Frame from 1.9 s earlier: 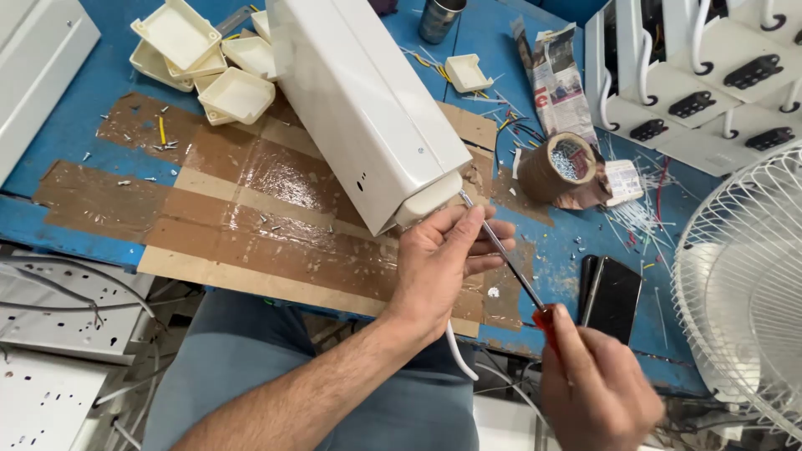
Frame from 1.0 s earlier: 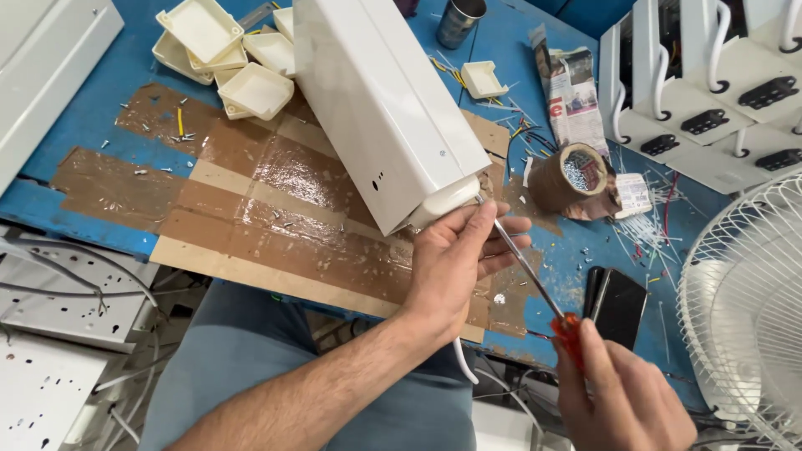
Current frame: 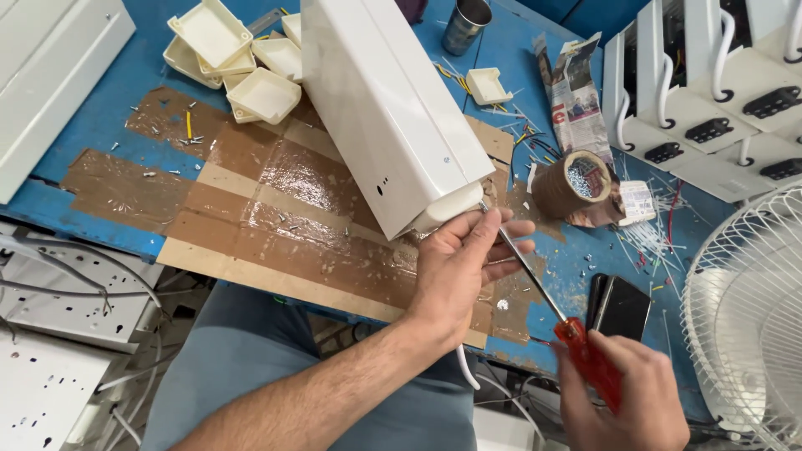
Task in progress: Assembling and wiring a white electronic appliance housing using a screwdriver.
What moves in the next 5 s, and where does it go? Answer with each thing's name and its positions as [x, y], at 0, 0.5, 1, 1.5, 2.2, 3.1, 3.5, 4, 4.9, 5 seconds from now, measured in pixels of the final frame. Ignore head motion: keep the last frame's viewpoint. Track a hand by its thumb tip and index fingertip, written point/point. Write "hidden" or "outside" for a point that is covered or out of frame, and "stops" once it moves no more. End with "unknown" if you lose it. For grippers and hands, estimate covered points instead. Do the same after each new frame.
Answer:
white appliance housing with cable: [388, 110] [388, 110] [388, 110] [388, 110] [388, 110] [388, 110] [388, 110] [388, 110] [407, 23] [403, 20]
red-handled screwdriver: [558, 314] [555, 317] [547, 317] [544, 328] [550, 371] [473, 400] [493, 398] [574, 340] [554, 329] [554, 329]
cream plastic terminal cover: [452, 205] [448, 206] [447, 205] [453, 215] [424, 248] [416, 262] [414, 275] [391, 297] stops
small silver screw: [481, 205] [481, 204] [479, 201] [478, 210] [510, 252] [440, 280] hidden hidden hidden hidden
left hand: [491, 216]/[512, 219] [488, 215]/[510, 220] [487, 215]/[510, 218] [490, 227]/[513, 227] [471, 244]/[478, 246] [462, 285]/[472, 282] [464, 298]/[471, 295] [528, 323]/[544, 302] outside outside
right hand: [558, 345]/[598, 330] [561, 356]/[594, 326] [567, 377]/[561, 335] [566, 371]/[556, 343] [551, 397]/[560, 380] [485, 433]/[488, 409] [498, 426]/[506, 405] [551, 342]/[591, 327] [416, 134]/[536, 52] [410, 127]/[528, 40]

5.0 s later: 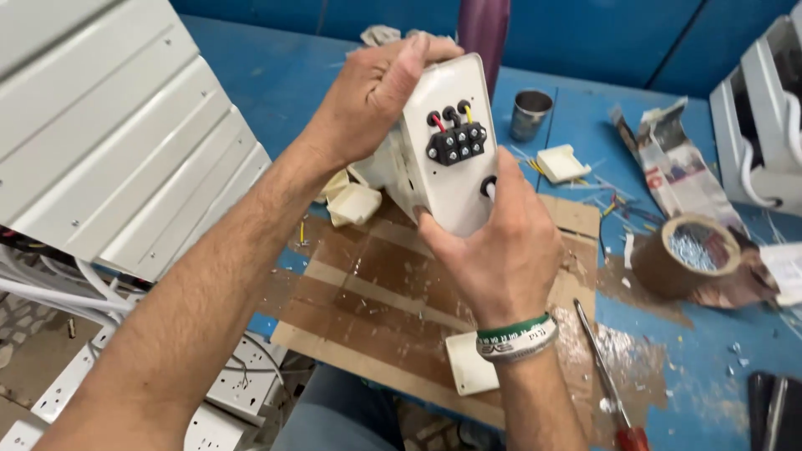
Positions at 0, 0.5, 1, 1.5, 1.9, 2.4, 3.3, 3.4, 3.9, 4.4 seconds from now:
white appliance housing with cable: [439, 144] [428, 163] [423, 168] [425, 171] [424, 171] [423, 173] [422, 174] [423, 175] [431, 176] [436, 164]
left hand: [426, 51]/[458, 62] [388, 46]/[439, 65] [372, 64]/[432, 72] [374, 67]/[431, 77] [371, 68]/[430, 76] [374, 63]/[431, 80] [374, 66]/[430, 81] [377, 68]/[431, 80] [387, 73]/[439, 83] [517, 237]/[500, 178]
right hand: [426, 216]/[493, 146] [399, 234]/[481, 156] [385, 246]/[471, 166] [384, 247]/[469, 170] [385, 248]/[468, 171] [383, 249]/[466, 172] [385, 250]/[465, 174] [386, 250]/[465, 173] [395, 252]/[475, 175] [456, 296]/[508, 250]

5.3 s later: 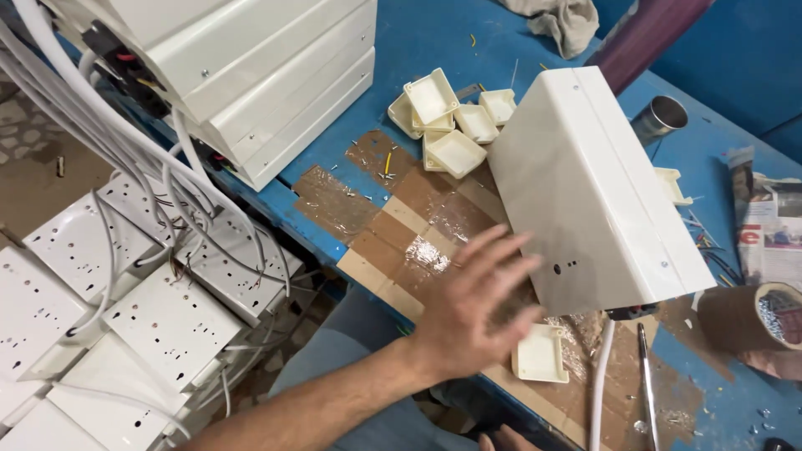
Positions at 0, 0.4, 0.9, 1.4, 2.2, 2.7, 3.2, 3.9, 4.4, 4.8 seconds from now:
white appliance housing with cable: [589, 194] [589, 194] [589, 194] [589, 194] [589, 194] [589, 194] [589, 194] [589, 194] [579, 209] [595, 262]
cream plastic terminal cover: [540, 353] [540, 353] [540, 353] [578, 373] [586, 376] [597, 361] [593, 357] [638, 320] [626, 318] [621, 365]
left hand: [540, 320]/[536, 260] [499, 335]/[500, 316] [499, 349]/[508, 330] [508, 362]/[521, 348] [526, 376]/[546, 345] [545, 378]/[550, 343] [543, 371]/[547, 340] [542, 369]/[554, 348] [538, 358]/[543, 342] [535, 366]/[556, 322]
right hand: [487, 441]/[507, 433] [443, 409]/[461, 393] [464, 432]/[484, 419] [497, 411]/[536, 385] [564, 392]/[570, 374] [599, 380]/[590, 361] [587, 375]/[599, 355] [572, 320]/[645, 303] [564, 311]/[626, 299] [618, 356]/[583, 348]

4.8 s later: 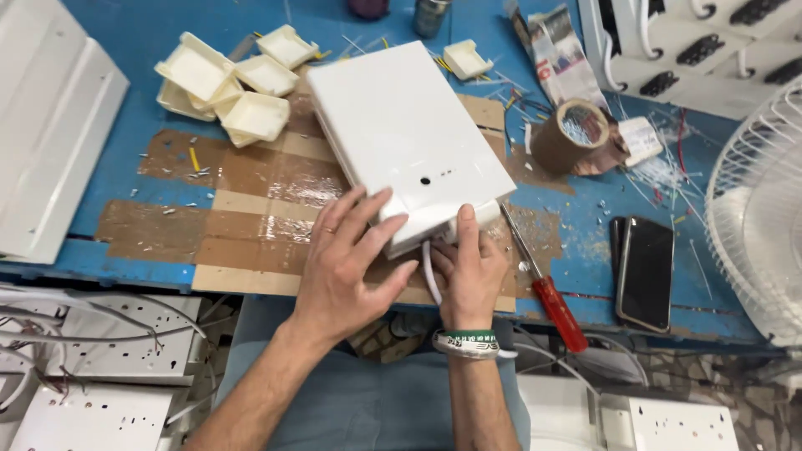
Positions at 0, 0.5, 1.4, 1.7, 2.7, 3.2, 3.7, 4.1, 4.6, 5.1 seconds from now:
cream plastic terminal cover: [474, 219] [463, 223] [471, 239] stops
left hand: [404, 263]/[397, 216] [398, 253]/[396, 221] [449, 296]/[450, 261] [449, 305]/[449, 273] [434, 304]/[443, 289] [436, 308]/[445, 287] [450, 322]/[451, 294] [449, 317]/[450, 286] [456, 311]/[462, 276] [455, 309]/[457, 276]
right hand: [470, 212]/[449, 220] [479, 212]/[446, 245] [488, 248]/[459, 274] [484, 256]/[461, 276] unknown

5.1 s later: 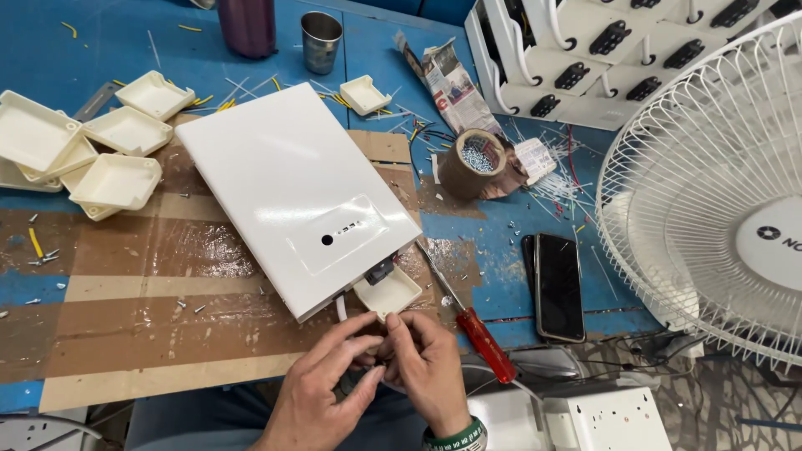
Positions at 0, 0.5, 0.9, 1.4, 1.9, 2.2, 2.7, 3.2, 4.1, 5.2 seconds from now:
red-handled screwdriver: [462, 309] [462, 309] [462, 309] [462, 309] [462, 309] [458, 305] [460, 304] [464, 304] [451, 271] [451, 271]
small silver screw: hidden hidden hidden hidden hidden hidden hidden hidden [471, 262] [431, 258]
left hand: [376, 374]/[374, 338] [377, 375]/[375, 338] [376, 373]/[375, 338] [376, 372]/[375, 337] [377, 370]/[376, 334] [385, 374]/[381, 343] [439, 191]/[436, 173] [436, 164]/[433, 154] [428, 181]/[424, 176] [438, 191]/[431, 184]
right hand: [393, 321]/[383, 333] [392, 322]/[383, 334] [390, 322]/[382, 330] [390, 321]/[382, 331] [389, 326]/[381, 331] [452, 314]/[461, 305] [468, 328]/[486, 305] [471, 326]/[484, 302] [476, 268]/[479, 257] [431, 270]/[433, 261]

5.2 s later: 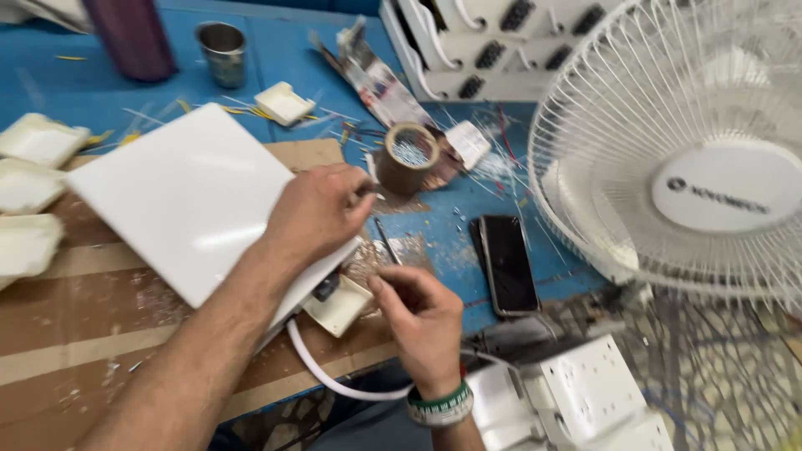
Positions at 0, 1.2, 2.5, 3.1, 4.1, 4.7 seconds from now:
small silver screw: [375, 273] hidden [283, 382] hidden [205, 324] [206, 325]
left hand: [372, 200]/[364, 194] [256, 447]/[269, 423] [268, 400]/[256, 361] [228, 362]/[222, 355] [206, 333]/[199, 330] [208, 334]/[202, 329]
right hand: [377, 286]/[378, 275] [342, 358]/[339, 308] [301, 379]/[297, 370] [350, 275]/[348, 265] [353, 137]/[359, 131] [362, 120]/[362, 126]

